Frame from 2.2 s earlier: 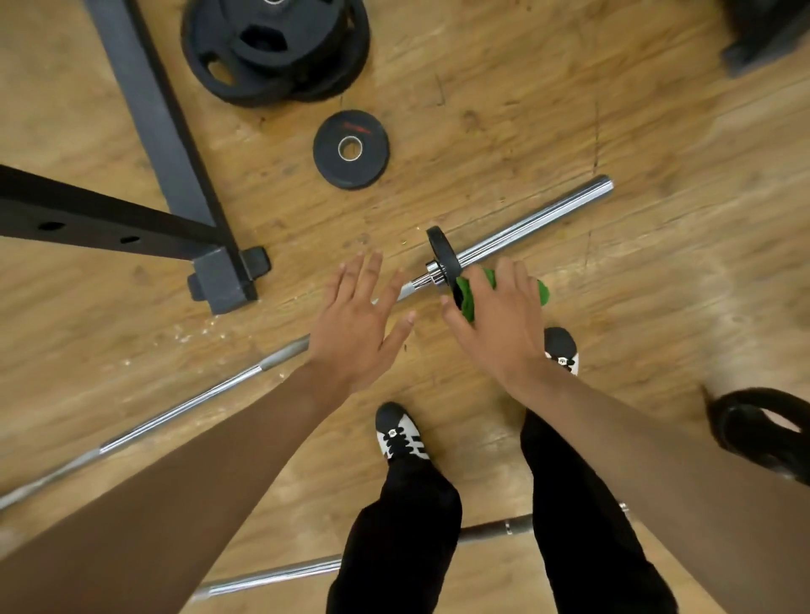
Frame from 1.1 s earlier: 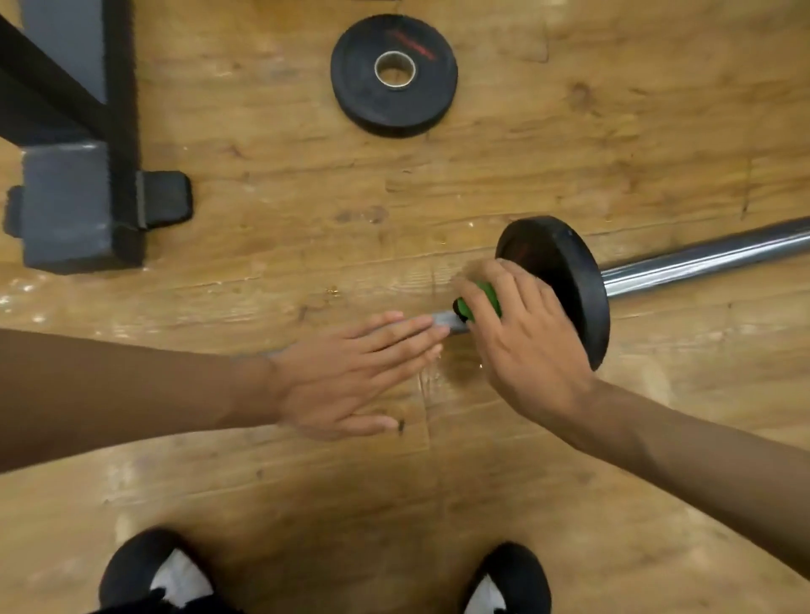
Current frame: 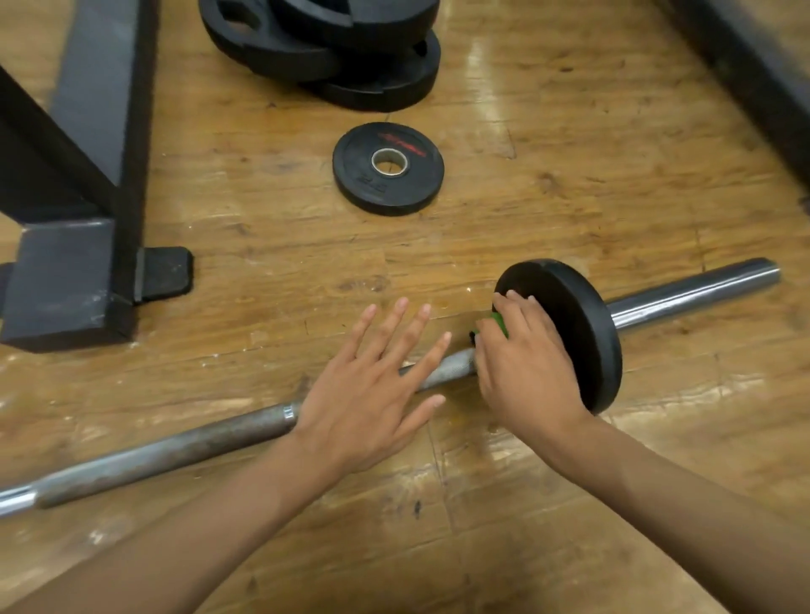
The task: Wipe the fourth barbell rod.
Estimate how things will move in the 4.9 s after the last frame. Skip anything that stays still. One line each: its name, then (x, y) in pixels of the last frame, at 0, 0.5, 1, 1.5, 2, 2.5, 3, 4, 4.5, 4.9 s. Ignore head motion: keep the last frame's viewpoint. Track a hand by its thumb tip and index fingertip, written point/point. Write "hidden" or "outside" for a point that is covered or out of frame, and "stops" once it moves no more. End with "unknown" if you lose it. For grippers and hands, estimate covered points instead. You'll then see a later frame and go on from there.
green cloth with black trim: (497, 325) (488, 324) (480, 323) (476, 331) (472, 339) (504, 393) (503, 424) (487, 341) (475, 305) (451, 300)
steel barbell with black weight plate: (437, 371) (423, 369) (426, 360) (438, 365) (443, 370) (470, 424) (476, 465) (446, 364) (429, 329) (420, 324)
left hand: (443, 391)/(442, 330) (429, 378)/(446, 330) (421, 377)/(447, 334) (421, 377)/(432, 335) (427, 388)/(435, 340) (451, 453)/(457, 396) (465, 498)/(469, 439) (442, 402)/(439, 347) (441, 379)/(431, 306) (440, 364)/(429, 299)
right hand: (486, 336)/(493, 332) (479, 326)/(486, 335) (481, 338)/(484, 323) (468, 309)/(481, 329) (486, 338)/(486, 328) (517, 401)/(510, 377) (518, 417)/(516, 409) (488, 356)/(487, 325) (472, 321)/(471, 300) (463, 291)/(468, 297)

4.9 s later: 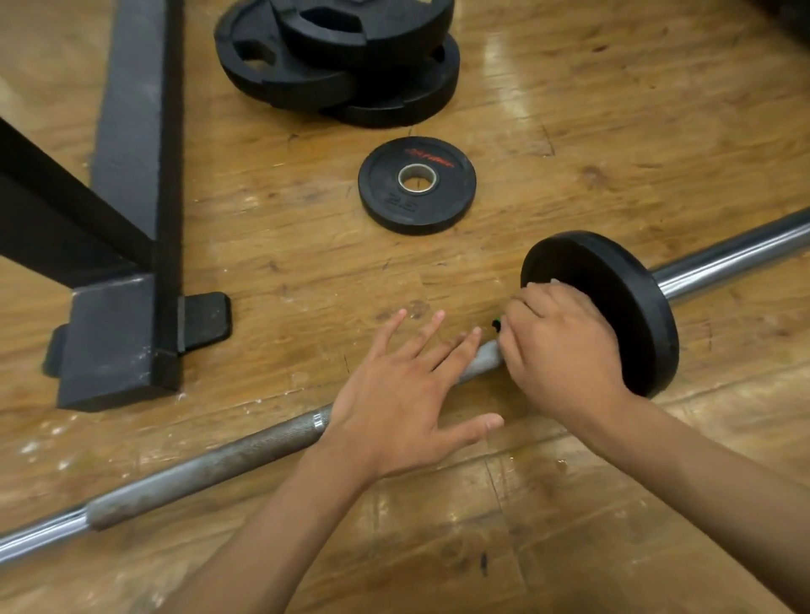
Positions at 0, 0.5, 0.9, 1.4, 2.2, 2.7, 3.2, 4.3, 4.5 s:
green cloth with black trim: (500, 325) (518, 313) (515, 316) (519, 325) (514, 323) (510, 315) hidden (503, 338) (506, 346)
steel barbell with black weight plate: (471, 363) (469, 358) (468, 356) (473, 357) (472, 356) (469, 358) (473, 366) (480, 384) (484, 385)
left hand: (498, 408)/(476, 328) (490, 403)/(474, 321) (484, 398)/(468, 320) (492, 403)/(476, 318) (487, 403)/(469, 322) (490, 399)/(472, 323) (495, 413)/(475, 332) (493, 416)/(480, 354) (493, 414)/(480, 354)
right hand: (514, 316)/(519, 319) (510, 331)/(512, 300) (510, 331)/(514, 311) (516, 347)/(517, 307) (510, 339)/(513, 313) (505, 326)/(510, 326) (505, 316)/(515, 320) (506, 339)/(518, 339) (512, 342)/(523, 347)

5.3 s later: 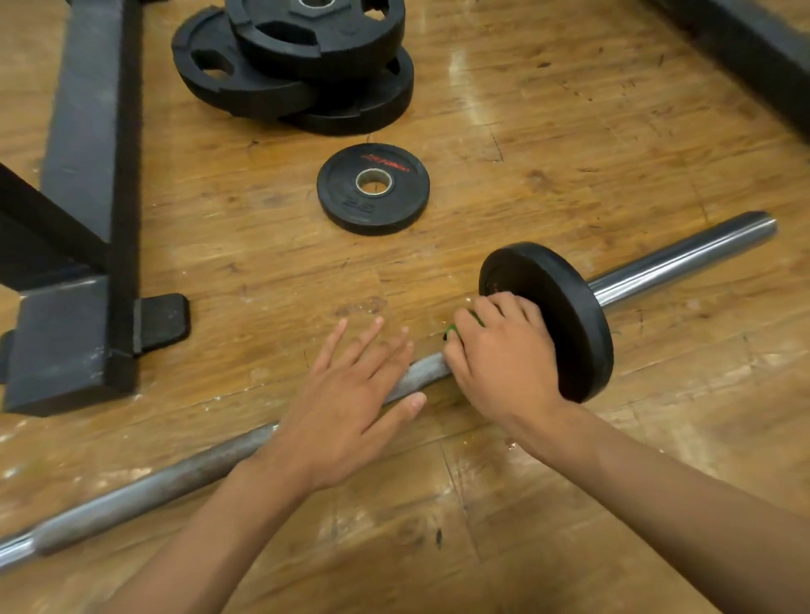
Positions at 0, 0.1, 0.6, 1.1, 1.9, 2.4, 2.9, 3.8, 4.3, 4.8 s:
green cloth with black trim: (456, 332) (488, 331) (425, 359) (399, 354) (421, 368) (378, 364) (394, 351) (389, 422) (390, 465) (377, 407)
steel barbell with black weight plate: (423, 372) (412, 377) (392, 391) (376, 378) (370, 396) (354, 388) (353, 382) (382, 431) (392, 465) (367, 420)
left hand: (423, 392)/(413, 341) (380, 401)/(369, 355) (315, 419)/(293, 389) (309, 399)/(285, 375) (292, 414)/(265, 395) (288, 399)/(261, 384) (287, 393)/(260, 379) (296, 468)/(277, 421) (311, 501)/(294, 447) (296, 449)/(270, 410)
right hand: (459, 327)/(468, 327) (454, 329)/(464, 333) (387, 373)/(397, 359) (355, 363)/(366, 361) (414, 381)/(406, 349) (340, 370)/(344, 362) (354, 365)/(353, 345) (341, 445)/(344, 423) (372, 502)/(356, 465) (350, 439)/(343, 412)

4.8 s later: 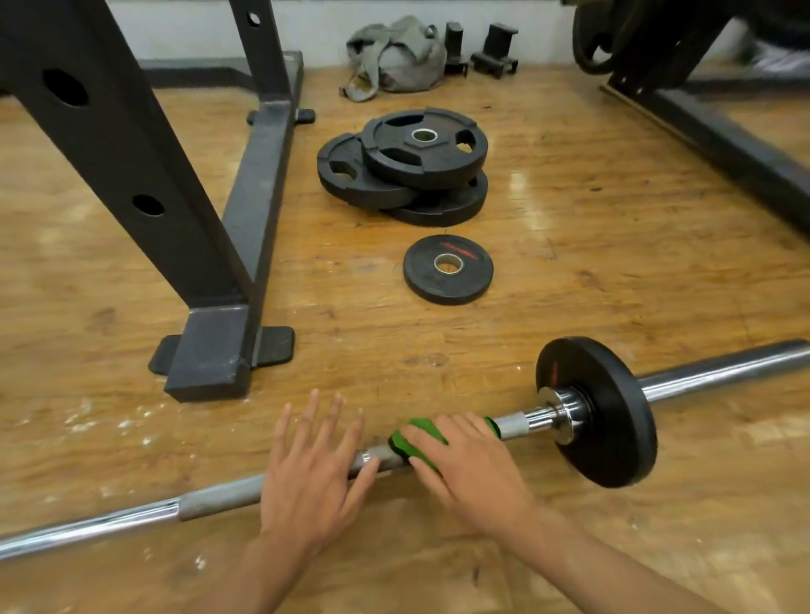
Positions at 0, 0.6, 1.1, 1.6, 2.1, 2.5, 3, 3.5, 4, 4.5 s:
green cloth with black trim: (440, 434) (486, 375) (485, 365) (442, 363) (430, 352) (469, 343) (431, 383) (488, 410) (522, 452) (535, 517)
steel barbell with black weight plate: (430, 444) (426, 397) (419, 385) (408, 372) (409, 360) (410, 363) (414, 392) (426, 435) (444, 484) (447, 557)
left hand: (373, 455)/(352, 424) (361, 383)/(341, 367) (365, 407)/(347, 371) (367, 389)/(346, 358) (367, 373)/(346, 351) (366, 376)/(346, 365) (364, 421)/(350, 389) (373, 482)/(363, 434) (368, 483)/(356, 457) (385, 570)/(373, 509)
right hand: (417, 455)/(412, 433) (478, 381)/(474, 364) (460, 371)/(460, 360) (417, 377)/(414, 353) (404, 365)/(404, 351) (439, 351)/(438, 341) (420, 394)/(414, 379) (465, 406)/(468, 408) (510, 448)/(508, 447) (492, 510)/(495, 512)

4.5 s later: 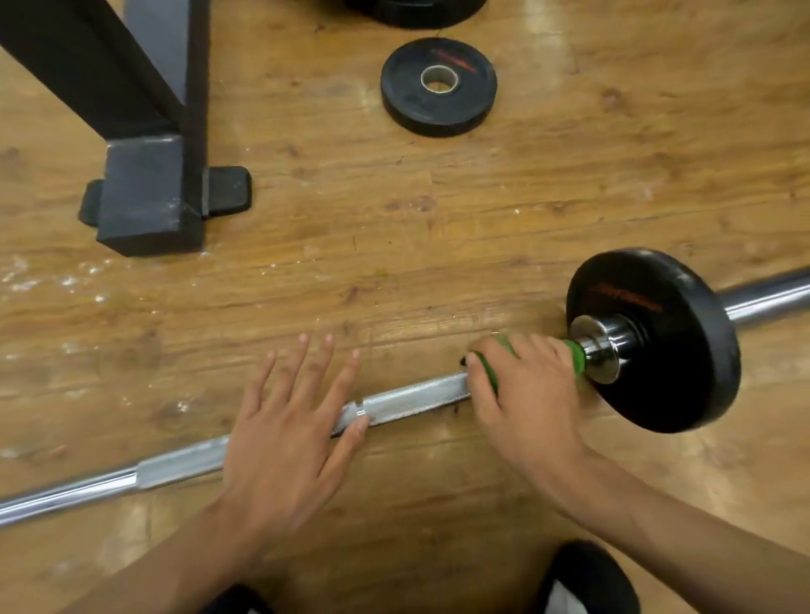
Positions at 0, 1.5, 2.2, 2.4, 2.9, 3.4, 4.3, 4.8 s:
green cloth with black trim: (521, 357) (426, 290) (483, 200) (384, 216) (362, 203) (354, 205) (424, 273) (389, 372)
steel barbell with black weight plate: (428, 395) (398, 307) (393, 232) (383, 219) (363, 209) (363, 211) (400, 286) (402, 377)
left hand: (363, 408)/(350, 355) (344, 306)/(311, 250) (306, 237)/(287, 202) (306, 221)/(288, 188) (297, 205)/(282, 174) (298, 211)/(286, 187) (334, 321)/(300, 261) (335, 451)/(318, 371)
right hand: (477, 351)/(480, 354) (389, 307)/(390, 288) (456, 201)/(462, 193) (349, 239)/(344, 211) (329, 219)/(322, 191) (318, 213)/(323, 200) (371, 274)/(389, 275) (326, 388)/(334, 379)

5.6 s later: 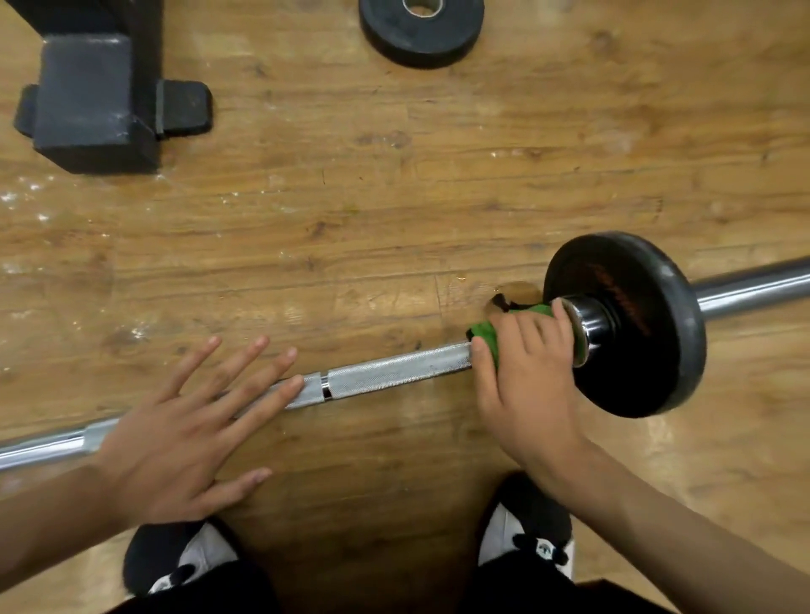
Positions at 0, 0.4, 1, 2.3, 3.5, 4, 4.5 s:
green cloth with black trim: (513, 327) (509, 313) (487, 241) (360, 175) (238, 188) (250, 192) (284, 207)
steel barbell with black weight plate: (411, 367) (400, 345) (376, 268) (312, 180) (290, 184) (310, 193) (325, 210)
left hand: (274, 453)/(299, 365) (275, 412)/(297, 335) (257, 283)/(248, 229) (239, 174)/(222, 125) (145, 214)/(104, 159) (142, 229)/(106, 176) (149, 261)/(110, 202)
right hand: (485, 334)/(494, 334) (480, 329)/(491, 306) (441, 234)/(447, 244) (334, 187)/(341, 154) (184, 207)/(196, 181) (188, 207)/(191, 177) (219, 210)/(242, 211)

